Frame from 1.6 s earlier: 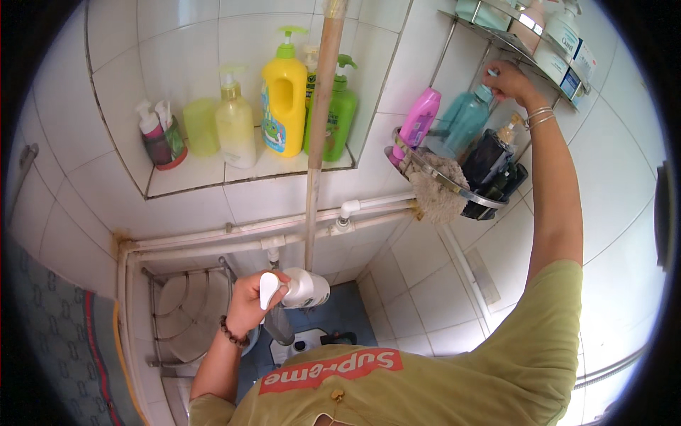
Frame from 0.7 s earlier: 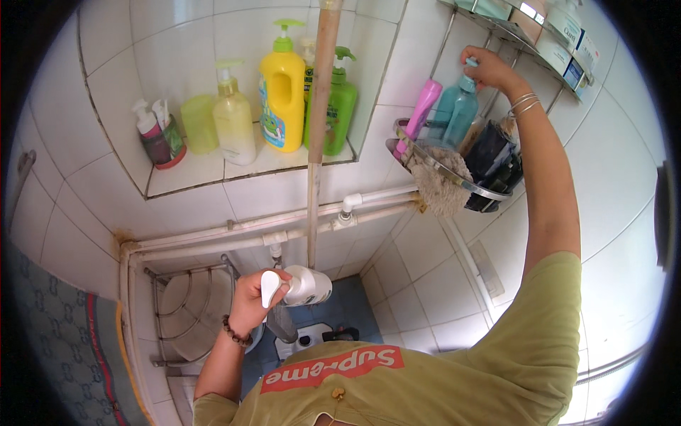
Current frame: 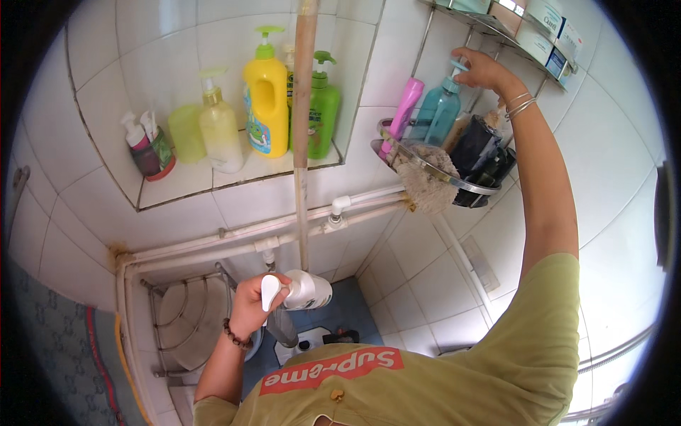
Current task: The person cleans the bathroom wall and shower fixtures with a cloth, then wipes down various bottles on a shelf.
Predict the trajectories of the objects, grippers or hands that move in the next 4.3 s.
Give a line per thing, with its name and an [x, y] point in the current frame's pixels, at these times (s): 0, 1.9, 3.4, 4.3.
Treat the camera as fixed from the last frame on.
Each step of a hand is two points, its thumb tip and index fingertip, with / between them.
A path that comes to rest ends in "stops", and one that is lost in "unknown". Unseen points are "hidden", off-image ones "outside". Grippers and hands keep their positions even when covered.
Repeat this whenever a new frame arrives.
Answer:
white pump bottle: [301, 291] [290, 291] [313, 280] [321, 267]
teal pump bottle: [438, 112] [433, 112] [432, 112] [418, 137]
left hand: [286, 291]/[286, 284] [277, 291]/[277, 286] [301, 280]/[301, 275] [309, 267]/[309, 263]
right hand: [454, 72]/[448, 50] [447, 65]/[452, 60] [471, 79]/[467, 71] [472, 108]/[460, 98]

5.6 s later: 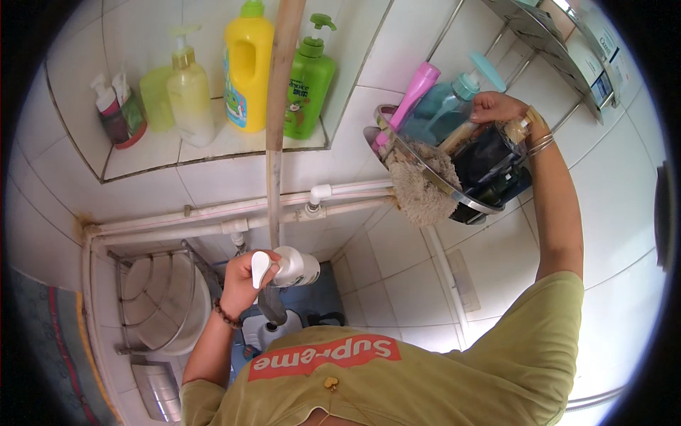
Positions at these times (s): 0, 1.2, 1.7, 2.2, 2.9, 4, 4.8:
white pump bottle: [289, 267] [278, 279] stops
dark blue tube: [515, 183] [515, 183] [515, 183] [516, 182] [553, 204] [535, 182] [512, 177]
left hand: [277, 264]/[277, 258] [264, 275]/[264, 269] [259, 274]/[261, 269] stops
right hand: [472, 116]/[468, 113] [529, 99]/[526, 100] [485, 213]/[490, 190] [521, 176]/[522, 164] [584, 197]/[586, 183] [554, 166]/[559, 163] [523, 181]/[523, 170]

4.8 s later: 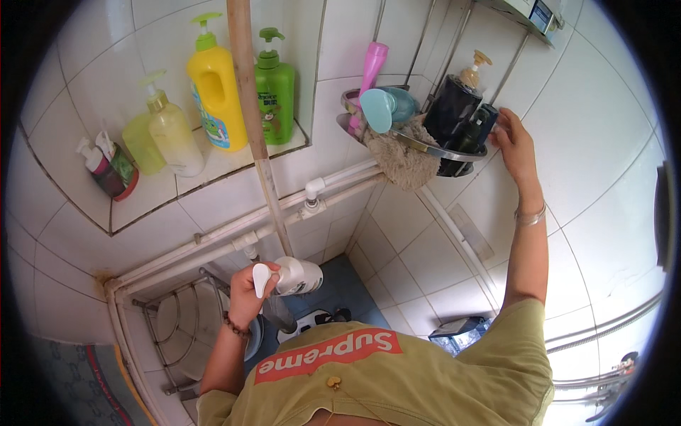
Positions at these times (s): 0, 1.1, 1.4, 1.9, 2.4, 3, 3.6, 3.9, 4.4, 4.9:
white pump bottle: [293, 277] [295, 277] [292, 278] [285, 281] [289, 279] [291, 282] [290, 284] [284, 283] [283, 284] [275, 289]
teal pump bottle: [390, 108] [390, 108] [390, 108] [390, 108] [390, 108] [390, 108] [390, 108] [390, 108] [385, 106] [403, 76]
white and teal tube: hidden hidden hidden hidden [490, 82] [495, 82] [486, 103] stops
left hand: [277, 273]/[278, 268] [281, 273]/[281, 268] [280, 275]/[280, 270] [271, 278]/[272, 273] [275, 275]/[276, 270] [278, 278]/[278, 274] [278, 282]/[278, 277] [273, 284]/[272, 279] [272, 284]/[271, 278] [261, 286]/[261, 283]
right hand: [496, 124]/[493, 114] [474, 190]/[474, 171] [513, 134]/[509, 134] [478, 104]/[474, 88] [494, 74]/[497, 68] [502, 62]/[505, 65] [491, 88]/[496, 88] [488, 76]/[492, 72] [385, 114]/[372, 90] [414, 13]/[407, 22]

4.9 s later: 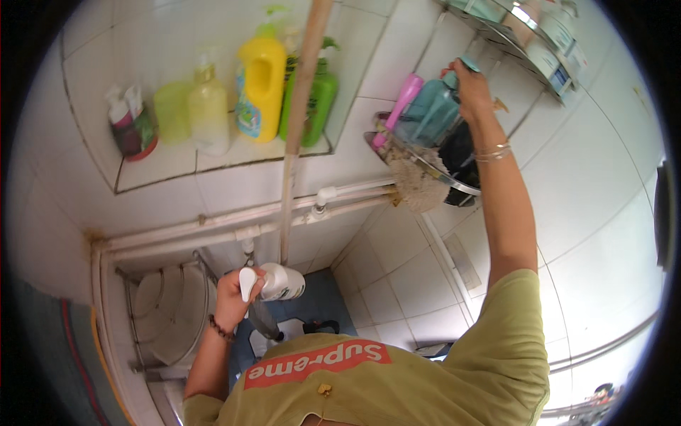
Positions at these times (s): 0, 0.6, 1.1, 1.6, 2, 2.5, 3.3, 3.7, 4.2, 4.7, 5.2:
white pump bottle: [276, 283] [287, 280] [291, 278] [283, 283] [282, 282] [285, 277] [292, 274] [301, 274] [304, 265] [306, 261] [310, 262]
beige cleaning cloth: [419, 182] [419, 182] [419, 182] [408, 174] [437, 182] [566, 222] [521, 149] [511, 113] [479, 94] hidden hidden
left hand: [262, 278]/[263, 275] [273, 274]/[274, 269] [278, 275]/[279, 270] [272, 280]/[272, 275] [270, 279]/[269, 273] [274, 270]/[275, 266] [281, 271]/[280, 266] [289, 270]/[289, 267] [292, 262]/[291, 258] [295, 261]/[294, 258] [300, 262]/[299, 260]
right hand: [454, 56]/[445, 63] [514, 130]/[518, 123] [508, 134]/[508, 130] [422, 192]/[414, 174] [470, 200]/[464, 180] [596, 166]/[592, 153] [531, 129]/[526, 96] [503, 99]/[489, 76] [480, 84]/[478, 72] [460, 110]/[458, 109] [439, 140]/[430, 133]

